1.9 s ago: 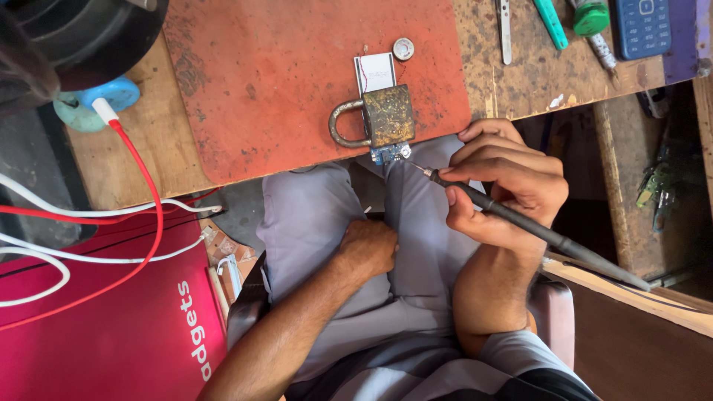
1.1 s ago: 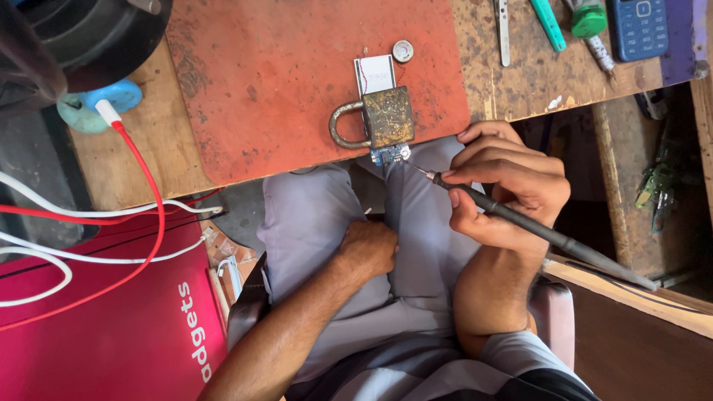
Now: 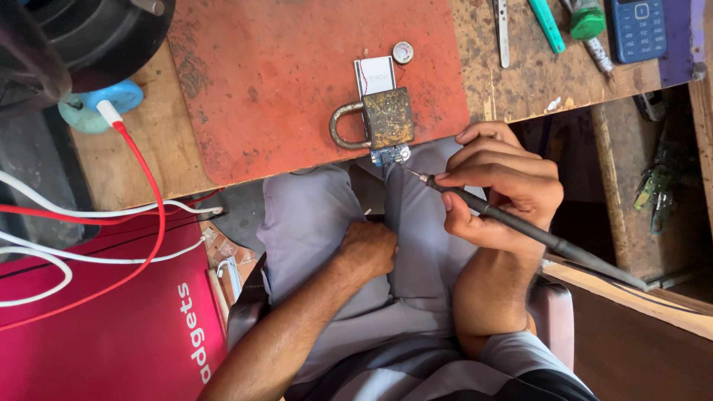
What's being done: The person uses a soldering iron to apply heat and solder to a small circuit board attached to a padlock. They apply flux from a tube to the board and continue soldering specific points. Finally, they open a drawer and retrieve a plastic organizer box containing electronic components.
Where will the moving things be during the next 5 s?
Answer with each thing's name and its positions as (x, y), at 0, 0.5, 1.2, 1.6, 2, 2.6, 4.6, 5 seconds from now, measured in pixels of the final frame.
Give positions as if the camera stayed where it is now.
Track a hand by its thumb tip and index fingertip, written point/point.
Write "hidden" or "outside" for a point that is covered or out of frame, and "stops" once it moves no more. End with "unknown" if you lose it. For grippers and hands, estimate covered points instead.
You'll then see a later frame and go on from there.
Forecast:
wooden drawer with purple front: hidden hidden hidden hidden hidden hidden (448, 183) (347, 242)
left hand: (394, 253)/(384, 251) (394, 252)/(384, 251) (394, 252)/(384, 252) (394, 250)/(384, 249) (394, 248)/(383, 247) (395, 245)/(385, 244) (373, 209)/(357, 194) (356, 297)/(350, 293)

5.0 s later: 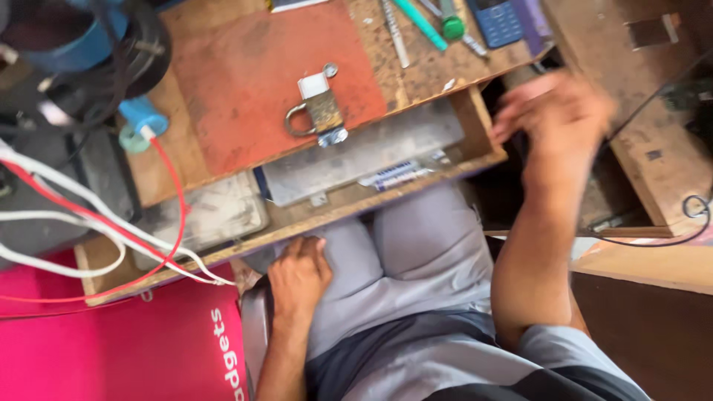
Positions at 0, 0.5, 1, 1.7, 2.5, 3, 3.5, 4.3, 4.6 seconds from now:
wooden drawer with purple front: (301, 200) (126, 271) stops
clear plastic organizer box: (362, 154) (350, 160) (350, 156) (348, 183) (344, 273) (350, 291) (346, 248) (322, 294) (322, 294)
left hand: (319, 241)/(317, 244) (274, 212)/(258, 221) (286, 185)/(258, 196) (297, 302)/(249, 265) (316, 359)/(306, 346) (204, 278)/(129, 264) unknown
right hand: (544, 91)/(520, 95) (401, 157)/(441, 136) (426, 178)/(418, 135) (445, 198)/(428, 181) (548, 251)/(525, 203) (482, 227)/(473, 236) (484, 219)/(459, 209) (473, 256)/(464, 248) (470, 267)/(465, 260)

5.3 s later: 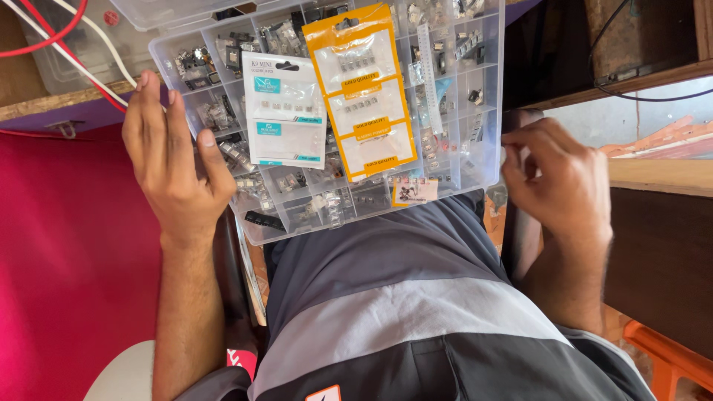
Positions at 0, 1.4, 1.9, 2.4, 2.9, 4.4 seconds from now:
white and teal parts packet: (285, 110) (245, 84) (190, 70) (201, 69) (211, 78) (189, 74)
yellow parts packet: (360, 92) (407, 62) (551, 36) (562, 31) (549, 35) (526, 42)
left hand: (204, 129)/(177, 90) (253, 131)/(209, 88) (198, 114)/(180, 101) (206, 118)/(198, 106) (221, 125)/(211, 110) (200, 120)/(190, 106)
right hand: (505, 149)/(502, 142) (456, 119)/(466, 103) (596, 97)/(592, 85) (612, 93)/(579, 99) (591, 93)/(592, 77) (572, 98)/(574, 84)

